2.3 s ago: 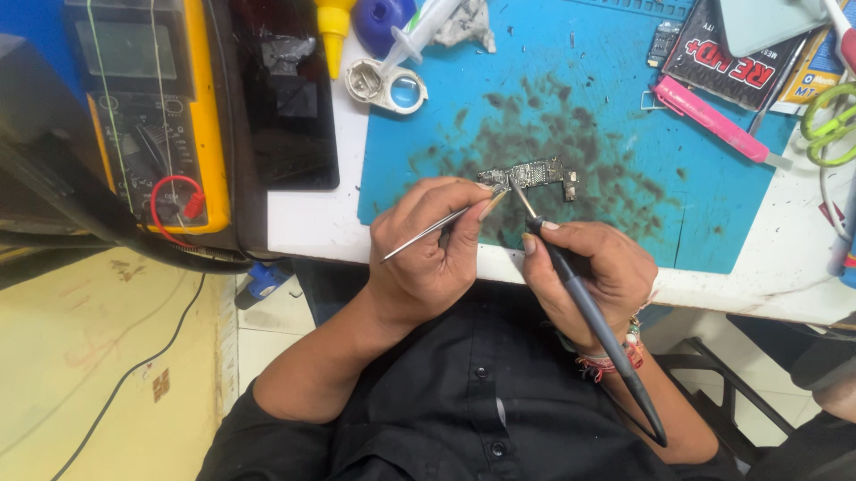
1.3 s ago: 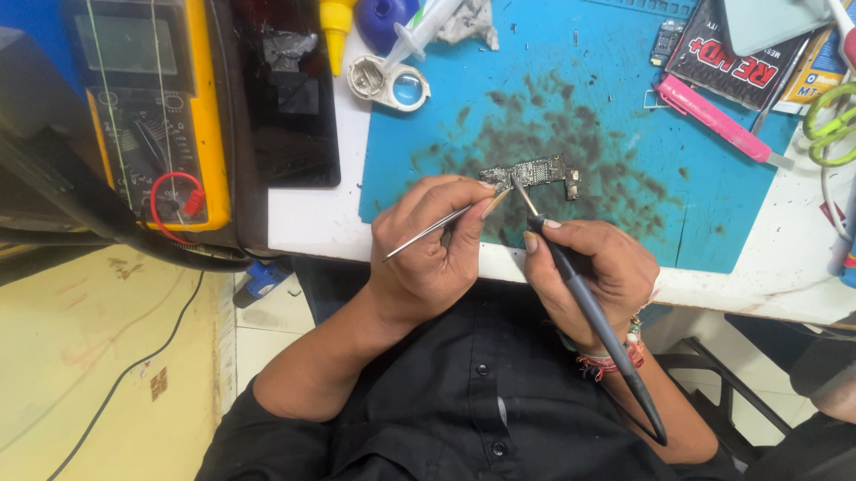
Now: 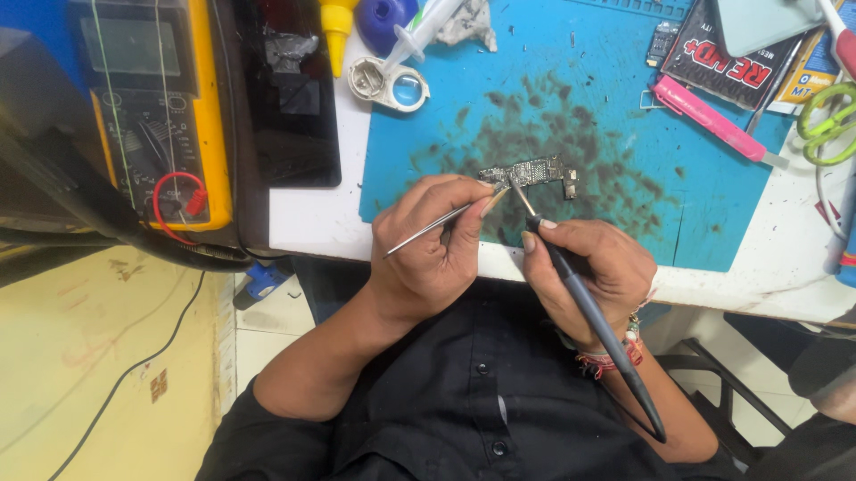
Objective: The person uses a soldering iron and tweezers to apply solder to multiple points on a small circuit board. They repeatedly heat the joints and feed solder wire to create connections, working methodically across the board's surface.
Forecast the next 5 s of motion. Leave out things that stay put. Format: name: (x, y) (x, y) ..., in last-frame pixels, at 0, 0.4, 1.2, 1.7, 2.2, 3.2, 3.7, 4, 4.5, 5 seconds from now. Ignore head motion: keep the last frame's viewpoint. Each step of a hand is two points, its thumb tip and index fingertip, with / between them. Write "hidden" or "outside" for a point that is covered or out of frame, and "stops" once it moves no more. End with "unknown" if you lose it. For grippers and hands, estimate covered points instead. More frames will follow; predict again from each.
grey and black soldering iron: (579, 291) (579, 292) (579, 293) (579, 293) (581, 296) (568, 282) (563, 269) (562, 267) (597, 280) (582, 282)
metal tweezers: (447, 219) (447, 219) (449, 219) (447, 221) (449, 219) (422, 202) (433, 216) (432, 246) (390, 247) (425, 211)
small L-shaped circuit board: (531, 172) (531, 172) (531, 172) (531, 172) (531, 172) (528, 174) (513, 168) (501, 183) stops
left hand: (486, 199)/(481, 187) (487, 199)/(480, 189) (489, 201)/(481, 188) (489, 200)/(481, 189) (489, 199)/(481, 189) (460, 203)/(457, 207) (464, 226)/(474, 224) (465, 230)/(467, 198) (447, 226)/(446, 190) (478, 200)/(476, 185)
right hand: (530, 238)/(549, 229) (530, 237)/(549, 228) (533, 237)/(552, 228) (533, 238)/(552, 228) (535, 238)/(552, 230) (541, 222)/(545, 205) (514, 230)/(558, 191) (532, 223)/(551, 198) (558, 248)/(615, 200) (549, 238)/(564, 223)

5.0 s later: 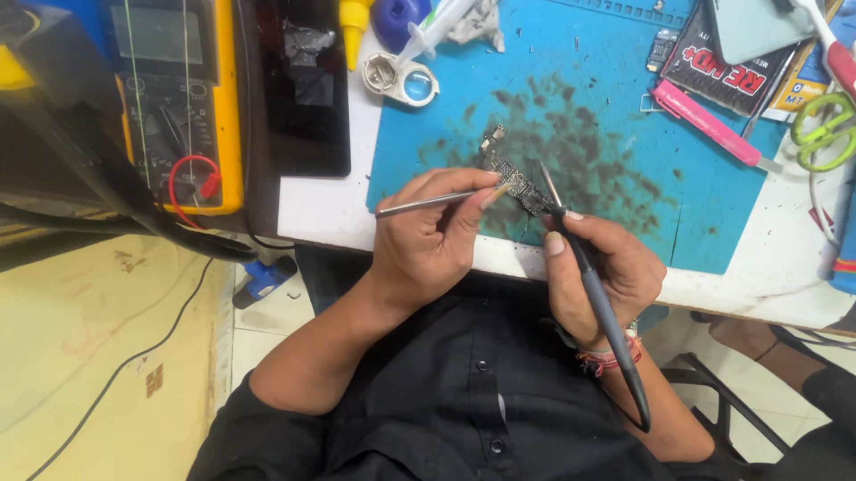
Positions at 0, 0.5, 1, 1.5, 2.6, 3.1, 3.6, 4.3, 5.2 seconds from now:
metal tweezers: (439, 200) (459, 203) stops

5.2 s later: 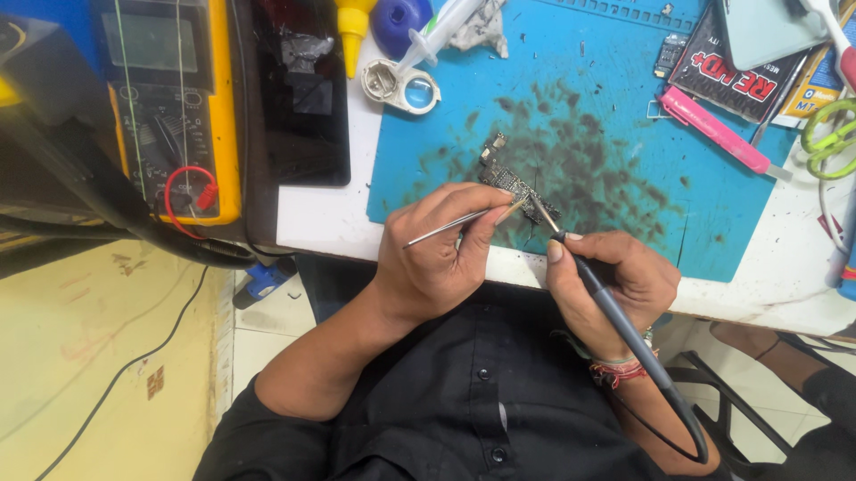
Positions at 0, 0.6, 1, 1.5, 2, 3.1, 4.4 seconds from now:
grey and black soldering iron: (602, 297) (578, 270) (575, 286) (573, 291) (581, 286) (601, 295) (606, 290)
metal tweezers: (461, 220) (441, 227) (410, 246) hidden hidden (448, 206) (454, 209)
small L-shaped circuit board: (508, 183) (513, 191) (553, 178) (540, 175) (540, 175) (542, 163) (543, 159)
left hand: (504, 208)/(502, 194) (500, 218)/(497, 200) (474, 253)/(489, 250) unknown
right hand: (557, 245)/(575, 243) (537, 226)/(571, 195) (541, 245)/(556, 223) (537, 244)/(557, 224) (545, 247)/(569, 219) (558, 245)/(573, 232) (558, 241)/(576, 233)

